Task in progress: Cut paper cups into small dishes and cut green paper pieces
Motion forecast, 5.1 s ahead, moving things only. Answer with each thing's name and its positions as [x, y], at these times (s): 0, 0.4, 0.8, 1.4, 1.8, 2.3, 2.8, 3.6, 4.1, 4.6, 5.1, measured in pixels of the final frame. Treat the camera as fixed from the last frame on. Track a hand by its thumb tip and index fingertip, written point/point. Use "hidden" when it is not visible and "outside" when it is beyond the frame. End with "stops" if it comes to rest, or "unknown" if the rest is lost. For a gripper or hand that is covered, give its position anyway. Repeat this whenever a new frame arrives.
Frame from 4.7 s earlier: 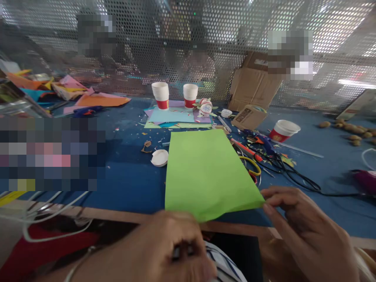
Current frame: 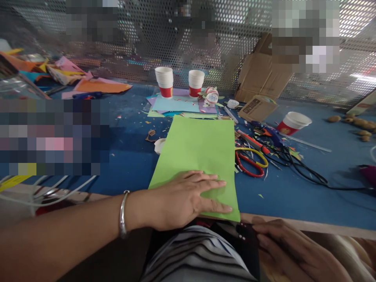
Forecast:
black thread snips: [241, 231] [233, 230] [221, 229] [213, 228] [206, 226] [200, 226] [179, 227] [197, 234] [197, 229] [201, 233] [207, 232]
left hand: [205, 207]/[230, 211] [200, 205]/[229, 209] [200, 204]/[231, 204] [197, 202]/[229, 199] [204, 207]/[222, 193] [197, 203]/[217, 192] [197, 204]/[216, 192] [183, 212]/[180, 200] [181, 203]/[178, 198] stops
right hand: [261, 237]/[250, 230] [252, 236]/[245, 231] [238, 231]/[230, 229] [227, 229]/[217, 226] [223, 228]/[215, 225] [219, 231]/[210, 227] [198, 228]/[186, 226] [217, 238]/[207, 232] [215, 237]/[208, 231] [221, 246]/[214, 236] [225, 243]/[219, 236]

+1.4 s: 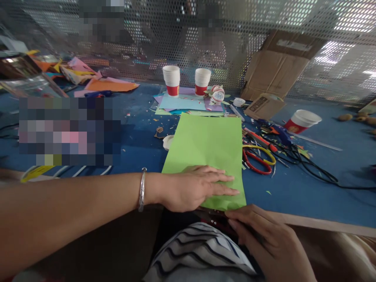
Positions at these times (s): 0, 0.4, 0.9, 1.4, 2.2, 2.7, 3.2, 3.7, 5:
black thread snips: [222, 220] [215, 218] [208, 218] [188, 217] [205, 225] [204, 220] [208, 224] [215, 223] [180, 213]
left hand: [205, 195]/[237, 194] [212, 200]/[230, 187] [205, 196]/[225, 187] [205, 197]/[224, 187] [192, 204]/[189, 193] [191, 195]/[187, 191] stops
right hand: [235, 221]/[225, 219] [231, 221]/[223, 218] [228, 223]/[218, 219] [207, 219]/[196, 217] [225, 229]/[216, 224] [224, 229]/[216, 222] [230, 236]/[223, 227] [233, 234]/[227, 228] [196, 214]/[188, 212]

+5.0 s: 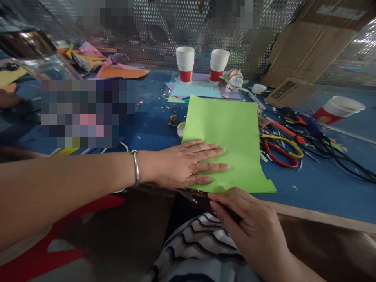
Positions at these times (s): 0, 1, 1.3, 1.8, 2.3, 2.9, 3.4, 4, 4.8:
large green paper sheet: hidden [223, 144] [223, 144] [216, 149] [216, 151] [219, 97] [241, 93] stops
black thread snips: [201, 201] [261, 168] [264, 162] [261, 154] stops
narrow green paper strip: hidden [238, 195] [240, 193] [242, 203] [243, 198] [255, 147] [231, 122] [249, 120] [253, 114]
right hand: [216, 203]/[207, 200] [276, 176]/[270, 172] [278, 165]/[269, 165] [251, 114]/[249, 115] [241, 106]/[239, 108] [273, 74]/[264, 82] [283, 82]/[288, 76] [261, 120]/[254, 117] [259, 110]/[263, 114]

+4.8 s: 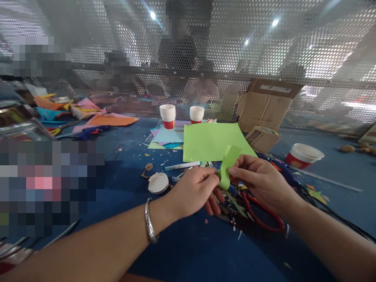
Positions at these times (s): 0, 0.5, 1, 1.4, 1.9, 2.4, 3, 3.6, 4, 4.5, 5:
narrow green paper strip: [225, 172] [226, 173] [220, 171] [222, 176] [220, 176] [222, 177] [230, 172] [233, 173] stops
left hand: [220, 178]/[224, 187] [222, 172]/[222, 186] [227, 188]/[223, 180] [223, 169]/[219, 179] [220, 165]/[217, 182] [225, 172]/[212, 188] [230, 198]/[227, 188] [237, 184]/[229, 186] [234, 188]/[226, 187] [231, 188]/[227, 188] [225, 208]/[228, 189]
right hand: [228, 170]/[234, 172] [228, 173]/[235, 173] [228, 174]/[236, 166] [229, 170]/[232, 164] [221, 182]/[226, 172] [225, 174]/[230, 175] [231, 168]/[237, 173] [231, 174]/[234, 164] [229, 176]/[232, 165] [232, 177]/[232, 170] [233, 177]/[235, 170]

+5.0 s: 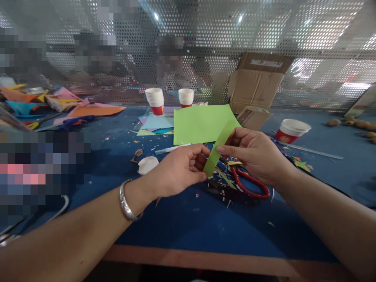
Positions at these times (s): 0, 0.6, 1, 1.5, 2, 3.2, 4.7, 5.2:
black thread snips: [225, 193] [225, 193] [225, 193] [225, 193] [223, 189] [223, 160] [223, 155] [225, 145]
narrow green paper strip: [217, 149] [215, 150] [215, 153] [211, 154] [195, 132] [196, 130] [205, 163] [205, 161]
left hand: [212, 181]/[215, 163] [218, 162]/[214, 168] [223, 173]/[215, 171] [217, 164]/[210, 165] [203, 142]/[198, 147] [207, 144]/[207, 144] [215, 164]/[208, 167] [218, 159]/[210, 161]
right hand: [217, 149]/[220, 144] [213, 153]/[217, 147] [214, 152]/[218, 147] [214, 149]/[219, 148] [225, 195]/[226, 195] [213, 149]/[213, 160] [216, 151]/[225, 163] [220, 141]/[221, 155]

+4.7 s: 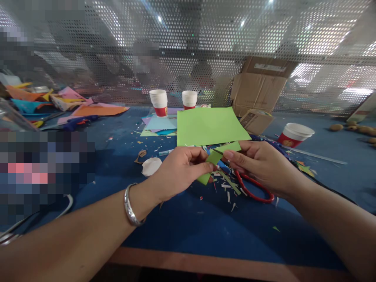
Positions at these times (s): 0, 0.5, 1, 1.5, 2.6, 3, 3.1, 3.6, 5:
black thread snips: [229, 158] [232, 148] [222, 153] [222, 154] [226, 152] [233, 152] [235, 149] [240, 146] [230, 154]
narrow green paper strip: [210, 165] [212, 164] [212, 162] [215, 163] [213, 163] [218, 175] [218, 175] [216, 168] [213, 159]
left hand: [221, 167]/[214, 170] [225, 162]/[216, 164] [222, 157]/[216, 163] [226, 157]/[215, 169] [223, 166]/[214, 171] [234, 174]/[217, 184] [229, 167]/[213, 180] [226, 166]/[218, 168] [219, 161]/[210, 164]
right hand: [223, 154]/[231, 166] [227, 145]/[227, 157] [217, 157]/[217, 154] [219, 155]/[220, 155] [221, 154]/[222, 157] [220, 163]/[225, 165] [222, 160]/[226, 164] [225, 156]/[226, 158] [226, 156]/[233, 171]

